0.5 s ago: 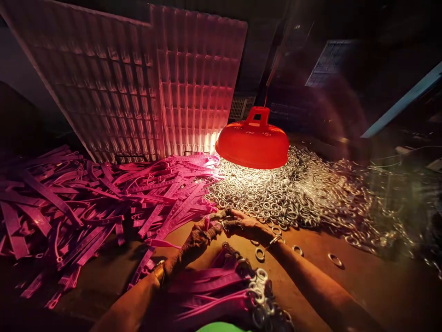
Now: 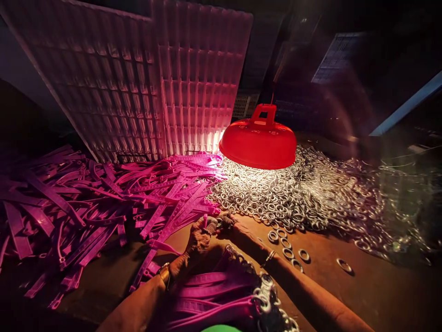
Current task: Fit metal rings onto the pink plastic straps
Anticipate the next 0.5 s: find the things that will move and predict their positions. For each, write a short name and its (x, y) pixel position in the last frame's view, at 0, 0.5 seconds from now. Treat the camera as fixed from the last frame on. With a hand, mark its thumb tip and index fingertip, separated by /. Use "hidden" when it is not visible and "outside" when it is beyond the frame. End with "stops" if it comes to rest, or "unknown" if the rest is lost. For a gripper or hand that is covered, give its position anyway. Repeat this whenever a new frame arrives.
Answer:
right hand: (221, 220)/(218, 222) (225, 235)/(221, 231)

